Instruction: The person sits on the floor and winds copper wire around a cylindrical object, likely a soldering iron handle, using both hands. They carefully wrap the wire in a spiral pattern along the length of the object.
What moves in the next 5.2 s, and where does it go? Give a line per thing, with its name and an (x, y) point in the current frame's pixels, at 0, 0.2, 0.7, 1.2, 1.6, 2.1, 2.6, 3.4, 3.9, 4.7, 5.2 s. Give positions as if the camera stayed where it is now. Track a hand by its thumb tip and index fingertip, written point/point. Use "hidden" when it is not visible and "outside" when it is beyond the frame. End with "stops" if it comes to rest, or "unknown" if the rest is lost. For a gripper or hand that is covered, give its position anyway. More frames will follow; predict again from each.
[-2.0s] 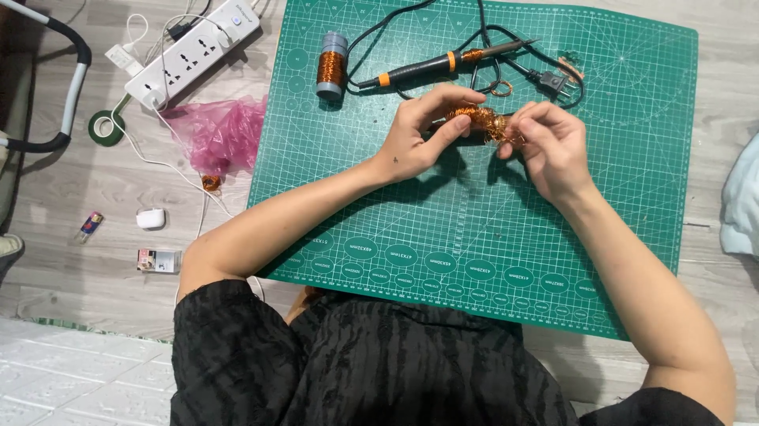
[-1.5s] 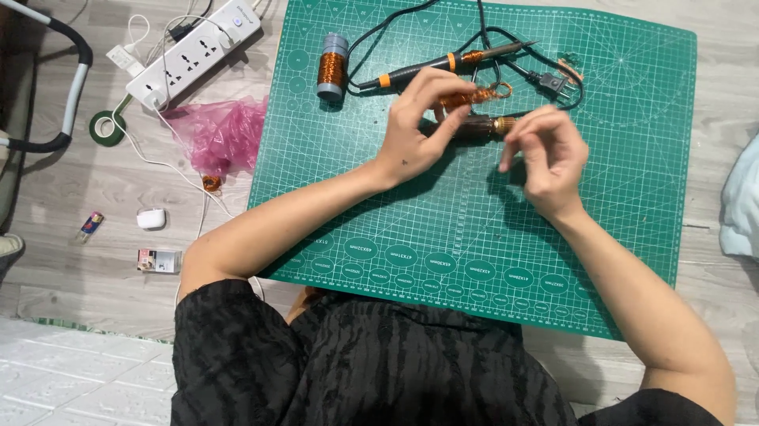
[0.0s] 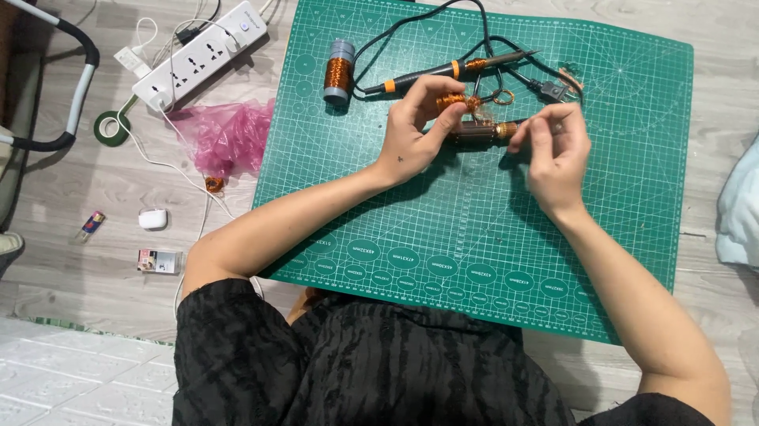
loose copper wire coil: (460, 103) (457, 94) (461, 91) hidden hidden hidden hidden hidden hidden hidden (471, 145)
left hand: (466, 112)/(463, 89) (461, 106)/(455, 85) (465, 112)/(470, 95) (478, 147)/(487, 146) (469, 171)/(489, 163) (488, 163)/(487, 157) (483, 137)/(489, 120) (488, 139)/(488, 133) (488, 136)/(491, 126) (489, 150)/(496, 139) (489, 165)/(496, 152)
right hand: (533, 121)/(535, 119) (513, 134)/(514, 134) (495, 142)/(497, 137) (570, 98)/(568, 109) (580, 88)/(580, 102) (623, 89)/(628, 93) (636, 80)/(644, 84) (494, 145)/(485, 137) (493, 143)/(488, 139) (532, 123)/(508, 116) (543, 112)/(529, 106)

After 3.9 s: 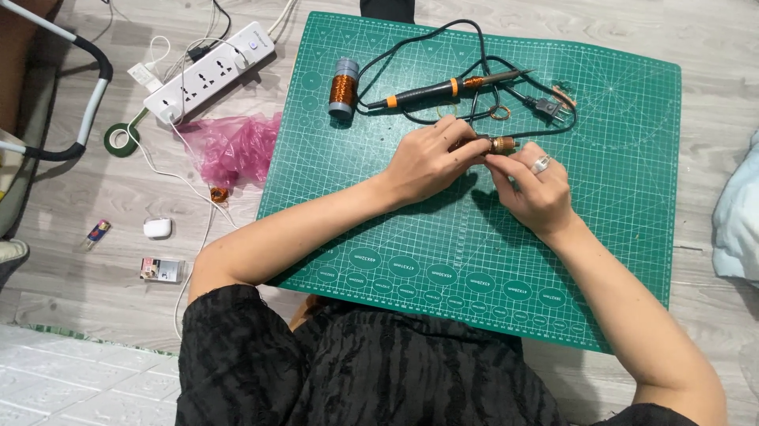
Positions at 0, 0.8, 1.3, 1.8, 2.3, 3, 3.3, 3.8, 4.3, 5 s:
loose copper wire coil: hidden hidden (470, 159) (473, 159) (476, 160) (441, 115) (476, 183) hidden hidden (462, 146)
left hand: (485, 150)/(488, 141) (487, 164)/(493, 153) (486, 178)/(493, 166) (488, 176)/(501, 160) (488, 164)/(503, 137) (460, 130)/(477, 121) (486, 189)/(505, 200) (477, 193)/(491, 185) (476, 167)/(490, 156) (473, 149)/(483, 151)
right hand: (490, 157)/(486, 153) (527, 139)/(504, 132) (538, 128)/(524, 122) (545, 127)/(532, 119) (553, 132)/(539, 124) (513, 146)/(498, 147) (545, 125)/(523, 125) (585, 106)/(601, 80) (586, 108)/(603, 95) (495, 142)/(491, 141)

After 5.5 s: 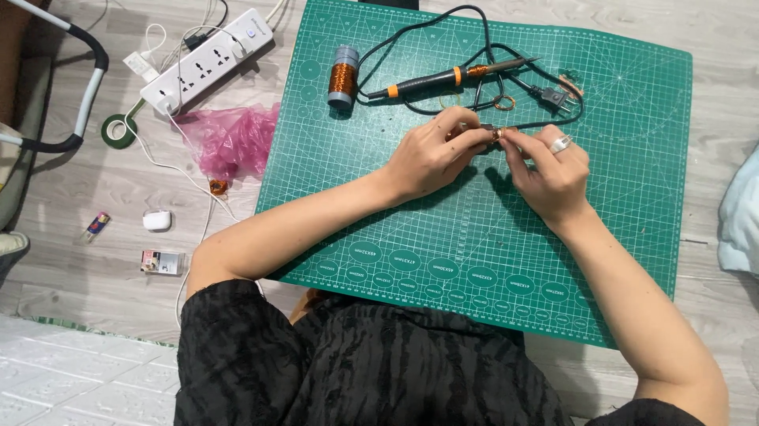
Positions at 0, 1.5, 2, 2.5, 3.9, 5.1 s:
loose copper wire coil: (463, 136) (467, 145) (452, 143) (446, 139) hidden hidden
left hand: (482, 136)/(489, 134) (480, 142)/(489, 124) (476, 131)/(474, 131) (473, 125)/(472, 123) (482, 142)/(485, 149) (477, 147)/(482, 160)
right hand: (506, 131)/(506, 128) (511, 132)/(513, 129) (533, 132)/(514, 126) (532, 130)/(512, 123) (496, 146)/(499, 146) (495, 173)/(496, 180)

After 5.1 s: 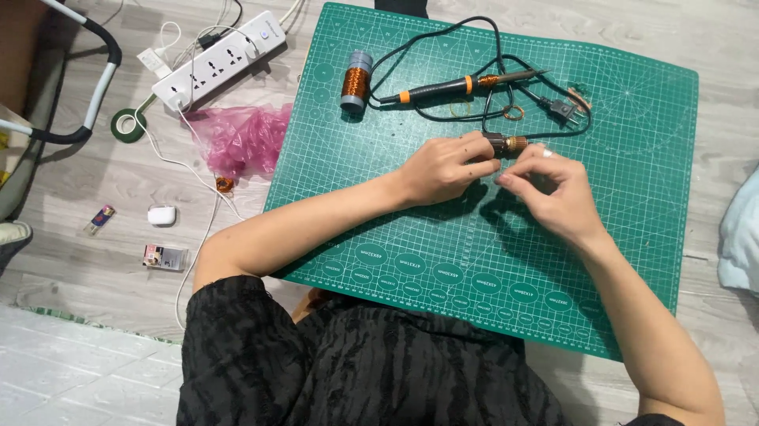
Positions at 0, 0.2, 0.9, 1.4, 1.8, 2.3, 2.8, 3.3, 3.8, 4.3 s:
right hand: (503, 180)/(503, 187) (524, 168)/(520, 179) (581, 148)/(581, 170) (643, 165)/(639, 183) (683, 105)/(676, 86) (616, 109)/(649, 83) (545, 139)/(559, 150) (522, 422)/(548, 411) (491, 404)/outside (498, 406)/(554, 425)

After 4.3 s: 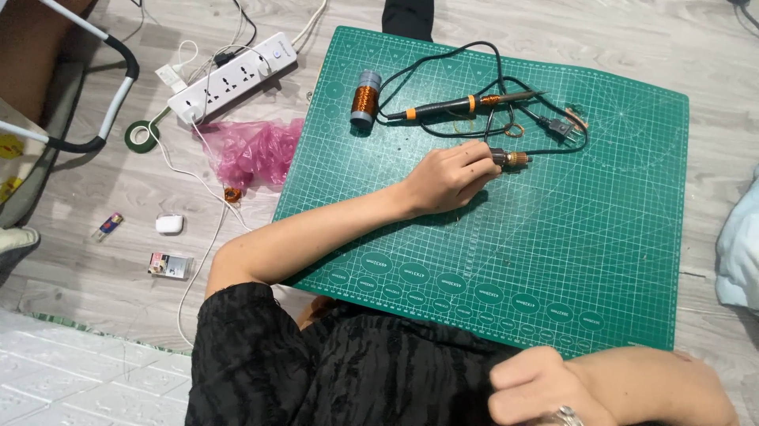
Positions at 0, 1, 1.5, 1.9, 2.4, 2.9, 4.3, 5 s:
left hand: (492, 171)/(491, 170) (499, 169)/(489, 177) (496, 165)/(496, 166) (493, 160)/(491, 166) (486, 152)/(493, 155) (489, 154)/(499, 149) (494, 160)/(498, 141) (497, 168)/(501, 158)
right hand: (500, 410)/outside (505, 179)/(506, 173) (520, 168)/(513, 161) (531, 166)/(513, 155) (531, 167)/(513, 161) (533, 159)/(522, 153) (532, 168)/(518, 159) (549, 161)/(531, 152)

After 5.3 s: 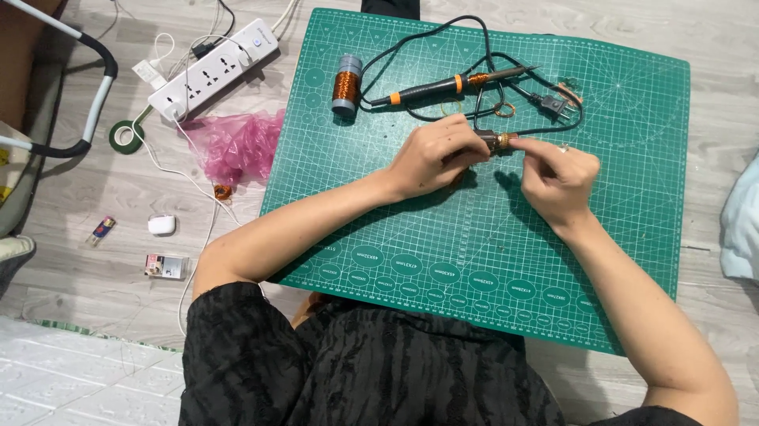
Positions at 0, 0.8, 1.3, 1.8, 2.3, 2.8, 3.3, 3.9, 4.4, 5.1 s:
loose copper wire coil: (458, 176) (466, 165) (467, 164) (471, 165) (468, 168) (466, 170) (468, 170) (468, 172) (469, 167) (470, 166)
left hand: (488, 152)/(491, 150) (468, 126)/(479, 126) (457, 129)/(465, 140) (480, 147)/(467, 152) (482, 142)/(474, 146) (482, 142)/(476, 140) (480, 144)/(484, 142) (481, 146)/(489, 146) (484, 156)/(489, 152) (484, 153)/(484, 150)
right hand: (539, 143)/(511, 139) (537, 140)/(519, 131) (539, 141)/(522, 132) (529, 138)/(522, 134) (520, 143)/(516, 140) (509, 149)/(499, 148) (502, 154)/(502, 150) (504, 148)/(504, 148) (498, 153)/(501, 151) (504, 152)/(504, 148)

